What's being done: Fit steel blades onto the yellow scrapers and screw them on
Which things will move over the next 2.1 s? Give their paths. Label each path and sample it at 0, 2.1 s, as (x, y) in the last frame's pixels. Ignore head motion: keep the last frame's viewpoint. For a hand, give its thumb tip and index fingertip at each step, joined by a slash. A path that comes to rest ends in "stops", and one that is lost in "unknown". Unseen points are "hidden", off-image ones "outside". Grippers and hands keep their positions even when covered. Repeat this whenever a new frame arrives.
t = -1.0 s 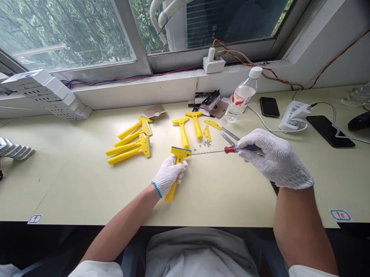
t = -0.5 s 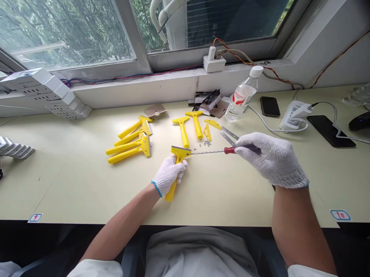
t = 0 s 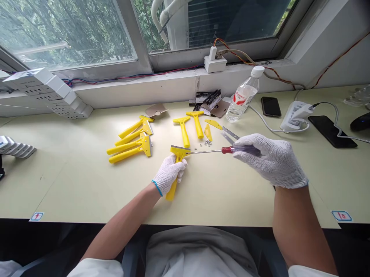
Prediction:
yellow scraper with fitted blade: (176, 170) (137, 151)
left hand: (185, 168)/(184, 164) (143, 153)/(144, 147)

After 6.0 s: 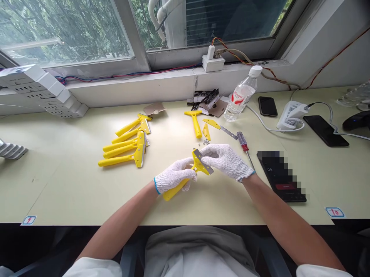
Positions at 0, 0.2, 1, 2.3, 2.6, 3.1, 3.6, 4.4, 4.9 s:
yellow scraper body: (184, 179) (183, 181) (182, 184) (178, 184) (178, 182) (178, 179) (177, 179) (186, 181) (184, 182)
steel blade: (203, 161) (202, 162) (202, 165) (193, 164) (190, 159) (189, 158) (187, 157) (195, 160) (192, 158)
yellow clamp plate: (206, 132) (206, 132) (206, 132) (206, 132) (212, 138) (214, 142) (212, 159) (206, 149) (190, 162)
left hand: (198, 175)/(204, 168) (196, 177)/(204, 169) (199, 178)/(202, 175) (195, 167)/(188, 172) (191, 161)/(185, 167) (190, 159)/(184, 163) (189, 158)/(187, 161) (194, 168)/(197, 164) (196, 168)/(197, 165)
right hand: (202, 160)/(197, 157) (200, 160)/(195, 158) (200, 162)/(199, 165) (213, 147)/(213, 136) (212, 150)/(213, 146) (208, 150)/(217, 140) (213, 158)/(224, 158) (209, 151)/(215, 151) (197, 162)/(189, 162)

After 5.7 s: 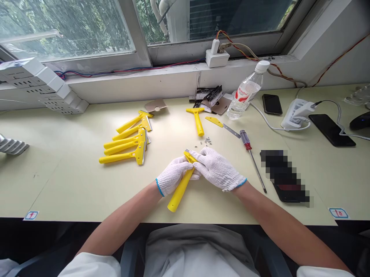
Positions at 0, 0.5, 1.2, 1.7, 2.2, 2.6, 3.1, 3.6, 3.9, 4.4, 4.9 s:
yellow scraper body: (185, 180) (185, 180) (183, 182) (181, 187) stops
steel blade: (191, 154) (192, 154) (199, 164) (201, 165) (201, 167) (202, 167) (208, 170) (202, 169) (202, 169) (203, 171) (205, 175)
yellow clamp plate: (191, 158) (191, 158) (193, 162) (200, 172) (202, 174) (204, 177) (203, 178) stops
left hand: (196, 167)/(199, 164) (195, 161)/(197, 161) (200, 166)/(200, 167) (198, 177)/(201, 181) (201, 177)/(197, 186) (203, 177)/(204, 181) (202, 179)/(202, 183) (201, 178)/(203, 182) (203, 179)/(203, 183) (202, 179)/(201, 184) (201, 183)/(200, 186)
right hand: (194, 162)/(188, 151) (194, 163)/(190, 153) (198, 161)/(192, 154) (199, 162)/(202, 166) (199, 164)/(203, 168) (201, 164)/(206, 167) (206, 163)/(209, 164) (202, 168)/(204, 169) stops

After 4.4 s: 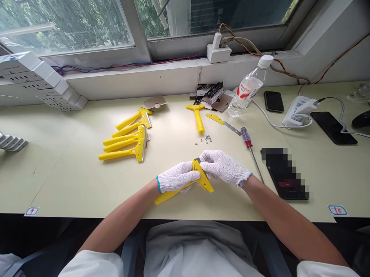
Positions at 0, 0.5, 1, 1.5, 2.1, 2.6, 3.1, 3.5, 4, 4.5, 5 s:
yellow scraper body: (182, 185) (181, 185) (181, 186) (181, 184) (182, 183) (183, 179) (184, 179) (183, 181) (184, 183) (183, 184) (188, 171)
steel blade: (203, 168) (205, 172) (205, 173) (203, 171) (201, 165) (199, 158) (200, 159) (203, 162) (204, 166) (206, 169) (211, 166)
yellow clamp plate: (203, 177) (202, 176) (201, 177) (200, 174) (199, 170) (196, 161) (198, 162) (200, 165) (199, 169) (202, 170) (205, 166)
left hand: (202, 176)/(201, 181) (202, 180)/(200, 183) (203, 172)/(203, 181) (201, 169)/(200, 182) (198, 165)/(200, 176) (197, 161)/(197, 167) (197, 165)/(198, 167) (197, 171)/(200, 174) (198, 170)/(200, 174) (198, 174)/(201, 180) (191, 174)/(198, 154)
right hand: (203, 167)/(206, 168) (204, 166)/(205, 167) (202, 168)/(204, 167) (201, 166)/(201, 165) (197, 168)/(200, 167) (213, 144)/(210, 142) unknown

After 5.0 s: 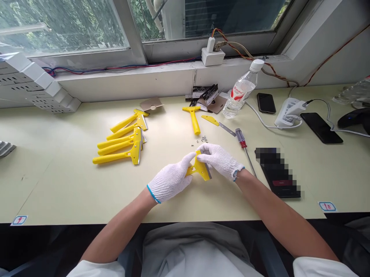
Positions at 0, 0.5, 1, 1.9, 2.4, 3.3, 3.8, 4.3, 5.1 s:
screwdriver with red and clear handle: (244, 146) (244, 146) (244, 146) (244, 146) (244, 146) (244, 146) (244, 146) (243, 143) (250, 135)
steel blade: (208, 168) (203, 160) (190, 148) (187, 146) (188, 147) (192, 152) (195, 153) (194, 151) (190, 149)
yellow clamp plate: (202, 167) (199, 162) (189, 154) (186, 150) (187, 152) (191, 157) (193, 158) (193, 156) (189, 153)
small steel screw: hidden hidden hidden (203, 147) (197, 152) hidden hidden (201, 158) (198, 155)
left hand: (188, 176)/(195, 155) (185, 174)/(193, 154) (187, 172)/(194, 167) (192, 168)/(193, 161) (191, 171)/(195, 163) (193, 173)/(194, 169) (198, 173)/(196, 172) (198, 173)/(196, 170) (195, 171)/(194, 168)
right hand: (199, 158)/(198, 157) (213, 138)/(209, 142) (208, 141)/(208, 145) (208, 144)/(205, 146) (202, 153)/(198, 155) (202, 159)/(200, 155) (201, 161)/(202, 154) (236, 141)/(245, 138) (261, 125)/(265, 122)

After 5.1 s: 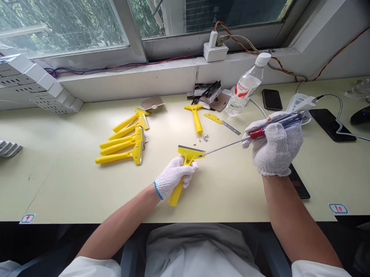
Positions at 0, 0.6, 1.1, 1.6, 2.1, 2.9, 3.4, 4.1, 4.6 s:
screwdriver with red and clear handle: (256, 135) (257, 134) (257, 134) (257, 138) (255, 138) (248, 145) (241, 146) (232, 147) (233, 146)
yellow scraper body: (182, 173) (182, 173) (182, 173) (182, 172) (182, 173) (181, 173) (178, 171) (174, 168) (175, 167)
steel blade: (191, 148) (192, 149) (192, 148) (191, 148) (191, 148) (190, 148) (186, 147) (180, 144) (181, 143)
yellow clamp plate: (190, 153) (191, 153) (191, 153) (190, 152) (190, 153) (189, 154) (185, 152) (179, 149) (180, 149)
small steel screw: (200, 155) (200, 154) (200, 154) (199, 154) (199, 155) (198, 156) (192, 154) (186, 151) (187, 150)
left hand: (197, 171)/(196, 168) (198, 171)/(196, 169) (197, 171)/(196, 168) (196, 169)/(194, 167) (197, 170)/(194, 168) (198, 169)/(195, 165) (192, 168)/(190, 164) (187, 166)/(185, 160) (187, 166)/(185, 160)
right hand: (267, 124)/(271, 120) (269, 123)/(271, 121) (269, 125)/(273, 122) (268, 131)/(275, 126) (263, 132)/(269, 126) (258, 147)/(263, 133) unknown

